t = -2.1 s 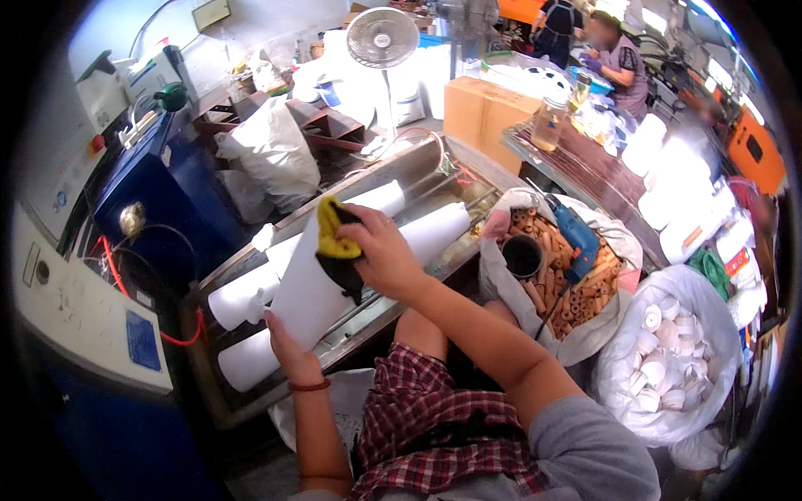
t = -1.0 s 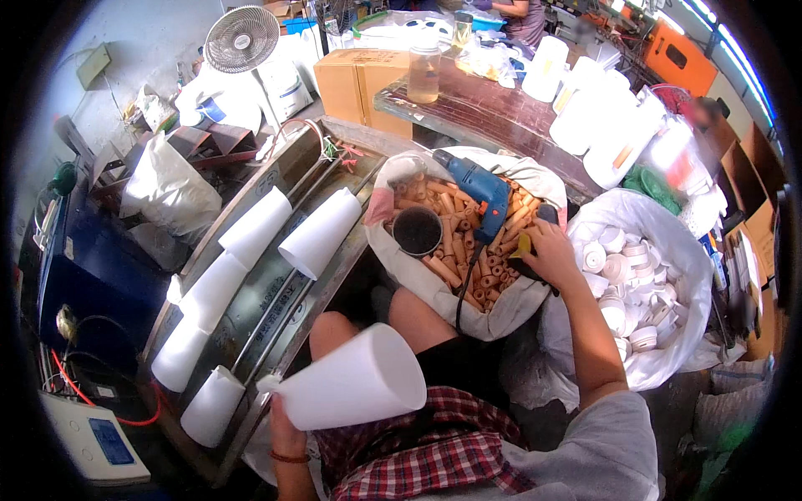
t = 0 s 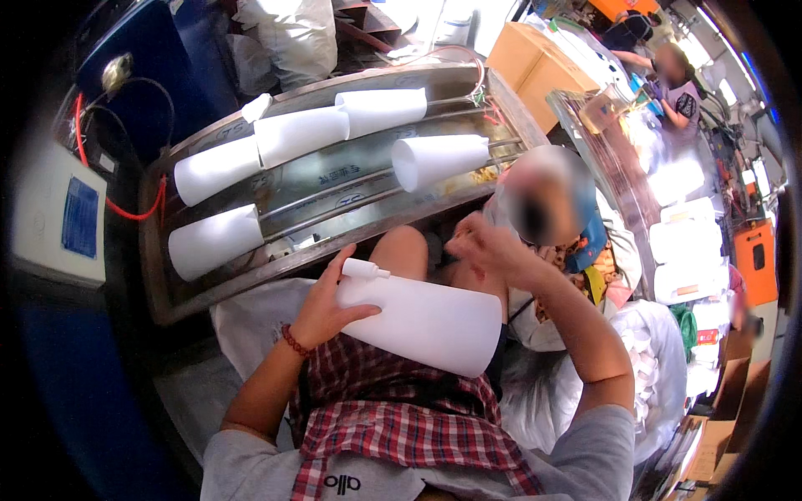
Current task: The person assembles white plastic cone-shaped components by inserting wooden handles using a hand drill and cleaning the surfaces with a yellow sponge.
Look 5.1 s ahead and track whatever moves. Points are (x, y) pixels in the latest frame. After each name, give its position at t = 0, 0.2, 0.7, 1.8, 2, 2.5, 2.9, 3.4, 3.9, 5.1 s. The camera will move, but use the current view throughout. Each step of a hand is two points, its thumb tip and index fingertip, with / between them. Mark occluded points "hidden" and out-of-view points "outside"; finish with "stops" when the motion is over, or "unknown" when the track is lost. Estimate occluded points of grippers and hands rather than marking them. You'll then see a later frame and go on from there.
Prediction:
white plastic cone-shaped jug: (420, 322) (425, 324) (427, 332) (427, 336) (441, 325) (437, 318) (433, 308) (361, 160) (369, 175) (355, 172)
wooden handle: (456, 248) (420, 277) (390, 277) (400, 283) (402, 284) (396, 270) (400, 259) (319, 210) (345, 237) (332, 241)
round white plastic lid: hidden hidden hidden hidden hidden hidden (611, 381) (630, 353) (437, 205) hidden
left hand: (375, 312)/(350, 247) (380, 314)/(359, 247) (393, 320)/(364, 254) (375, 308)/(377, 270) (382, 304)/(388, 271) (383, 283)/(376, 266) (391, 267)/(383, 250) (317, 201)/(346, 202) (363, 226)/(373, 226) (359, 233)/(355, 223)
right hand: (454, 247)/(463, 240) (419, 293)/(428, 274) (404, 297)/(405, 276) (380, 297)/(389, 287) (519, 329)/(535, 303) (601, 402)/(606, 388) (598, 392)/(604, 380) (615, 365)/(649, 336) (433, 238)/(453, 177) (429, 248)/(454, 206)

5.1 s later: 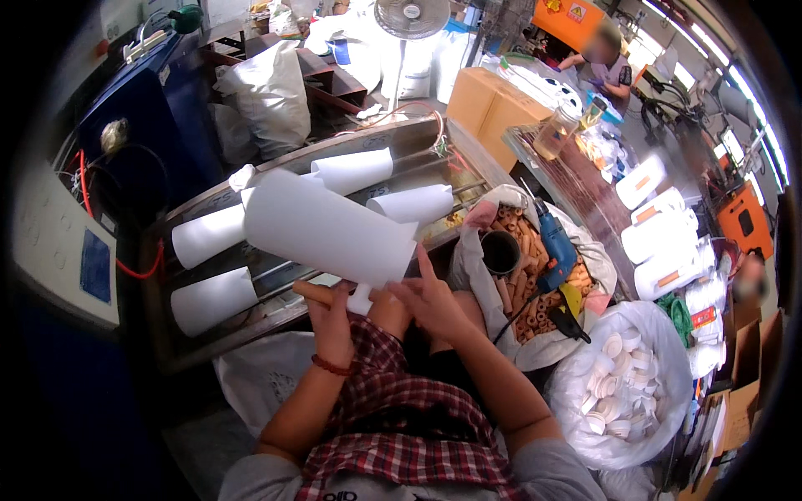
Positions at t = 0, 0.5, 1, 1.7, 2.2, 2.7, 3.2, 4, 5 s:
white plastic cone-shaped jug: (328, 230) (382, 300) (411, 365) (411, 365) (411, 365) (411, 365) (411, 365) (404, 368) (394, 351)
wooden handle: (316, 292) (355, 312) (390, 329) (390, 329) (390, 329) (390, 329) (390, 329) (373, 325) (389, 298)
blue electric hand drill: (556, 244) (556, 244) (555, 244) (569, 251) (514, 313) (510, 317) (509, 316) (501, 323) (499, 329)
small dark screw: hidden hidden hidden hidden (399, 251) (402, 266) (404, 266) (381, 296) hidden
left hand: (339, 283)/(334, 275) (343, 302)/(356, 299) (424, 313)/(416, 305) (493, 233)/(489, 234) (395, 252)/(399, 251) (399, 265)/(400, 259) (400, 267)/(403, 258) (361, 343)/(365, 321) (386, 308)/(385, 295)
right hand: (398, 286)/(416, 248) (556, 303)/(551, 296) (563, 270)/(542, 275) (580, 272)/(567, 268) (540, 332)/(524, 331) (535, 336)/(515, 338) (535, 335)/(516, 337) (533, 340)/(512, 341) (532, 343)/(511, 341)

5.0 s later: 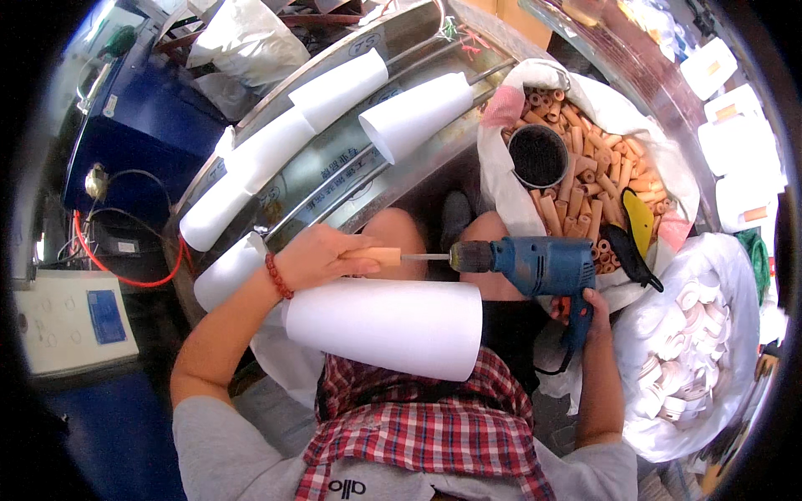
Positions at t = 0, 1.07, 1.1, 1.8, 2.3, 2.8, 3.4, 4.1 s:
white plastic cone-shaped jug: (385, 326) (395, 338) (393, 338) (385, 389) (351, 405) (715, 129) (729, 144) (731, 131)
wooden handle: (372, 257) (356, 286) (349, 289) (320, 379) (656, 245) (749, 159) (738, 160) (730, 122)
blue electric hand drill: (544, 266) (574, 280) (584, 278) (615, 139) stops
left hand: (372, 268)/(375, 248) (362, 299)/(356, 271) (359, 301)/(351, 273) (363, 368)/(353, 316) (307, 360)/(302, 261) (255, 233)/(277, 220) (383, 281)/(384, 284) unknown
right hand: (586, 290)/(562, 279) (611, 318)/(590, 291) (618, 319)/(598, 293) (617, 176)/(611, 185) (339, 360)/(319, 333) (730, 140)/(726, 151) (722, 152)/(726, 158) (646, 242)/(659, 218)

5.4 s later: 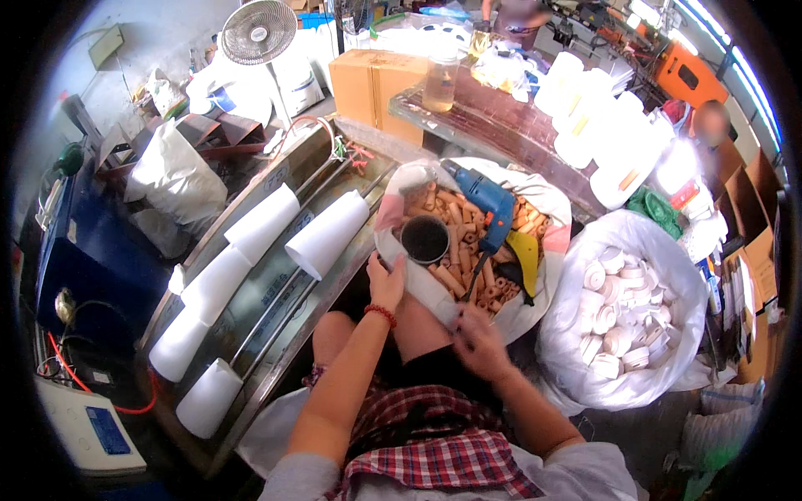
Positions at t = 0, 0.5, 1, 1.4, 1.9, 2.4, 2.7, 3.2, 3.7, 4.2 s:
left hand: (397, 257)/(377, 250) (389, 231)/(389, 233) (382, 234)/(397, 231) (401, 243)/(412, 244) (387, 253)/(388, 259) (409, 276)/(408, 276) (400, 282)/(405, 269) (397, 282)/(394, 279) (387, 280)/(382, 272) (273, 354)/(273, 352)
right hand: (460, 340)/(458, 319) (438, 238)/(431, 209) (402, 190)/(410, 186) (410, 193)/(411, 191) (475, 323)/(477, 325) (492, 330)/(484, 330) (489, 339)/(487, 330) (492, 342)/(491, 329) (530, 279)/(551, 267) (542, 257)/(564, 248)

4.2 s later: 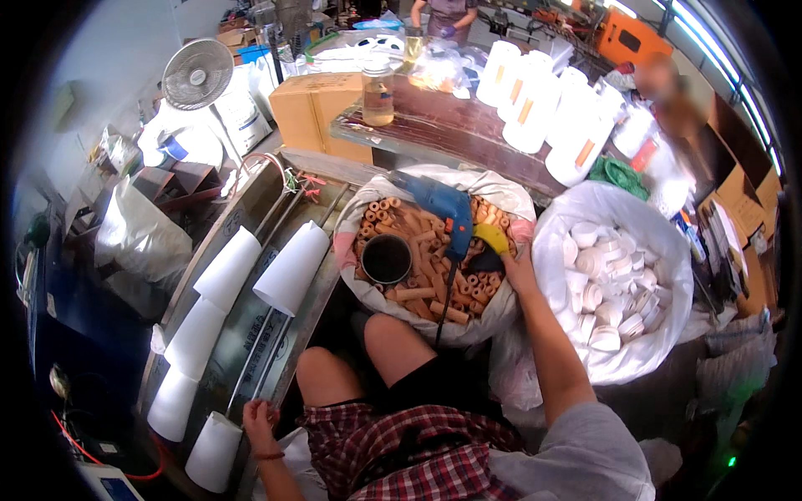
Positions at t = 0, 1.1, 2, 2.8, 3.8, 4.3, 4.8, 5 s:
yellow and black sponge cloth: (489, 247) (489, 247) (489, 247) (489, 247) (489, 247) (489, 247) (489, 247) (481, 233)
white plastic cone-shaped jug: hidden outside hidden outside outside (191, 406) (218, 359) (224, 365)
left hand: (261, 403)/(260, 401) outside (277, 480)/(277, 481) outside (285, 492)/(302, 480) (193, 425)/(201, 408) (214, 367)/(233, 365) (227, 389)/(225, 396)
right hand: (503, 250)/(524, 235) (518, 223)/(503, 209) (500, 251)/(499, 237) outside outside (379, 346)/(358, 321) (502, 254)/(501, 227) (503, 242)/(501, 234)

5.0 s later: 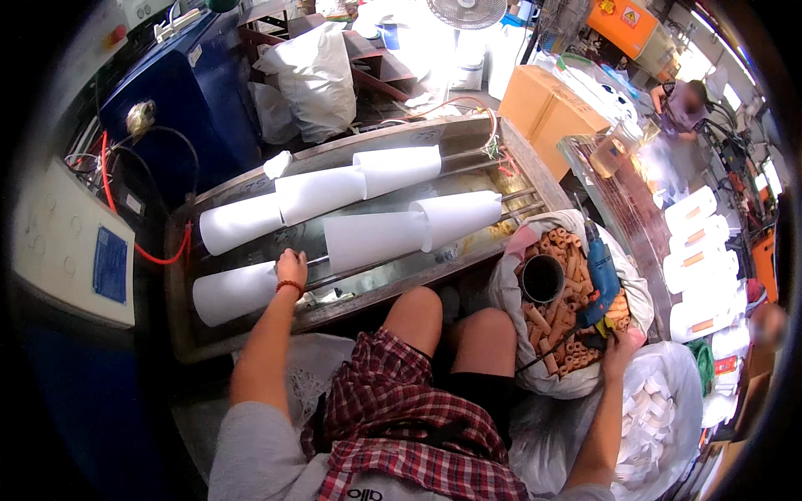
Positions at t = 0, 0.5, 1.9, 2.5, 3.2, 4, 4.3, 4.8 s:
yellow and black sponge cloth: (614, 319) (632, 351) (247, 238) (314, 218) (351, 217) (487, 329) (588, 355) (610, 378)
white plastic cone-shaped jug: (238, 292) (206, 299) (298, 220) (301, 260) (317, 278) (392, 288) (401, 376) (427, 371)
left hand: (304, 253)/(296, 257) (248, 297)/(242, 288) (264, 252)/(244, 235) (265, 281)/(247, 257) (271, 267)/(294, 255) (294, 289)/(324, 278) (328, 339)/(332, 331) (361, 341)/(348, 317)
right hand: (610, 338)/(613, 331) (652, 356)/(649, 341) (246, 215)/(251, 203) (293, 222)/(296, 204) (336, 248)/(350, 205) (482, 336)/(487, 315) (593, 366)/(600, 356) (567, 243)/(574, 229)

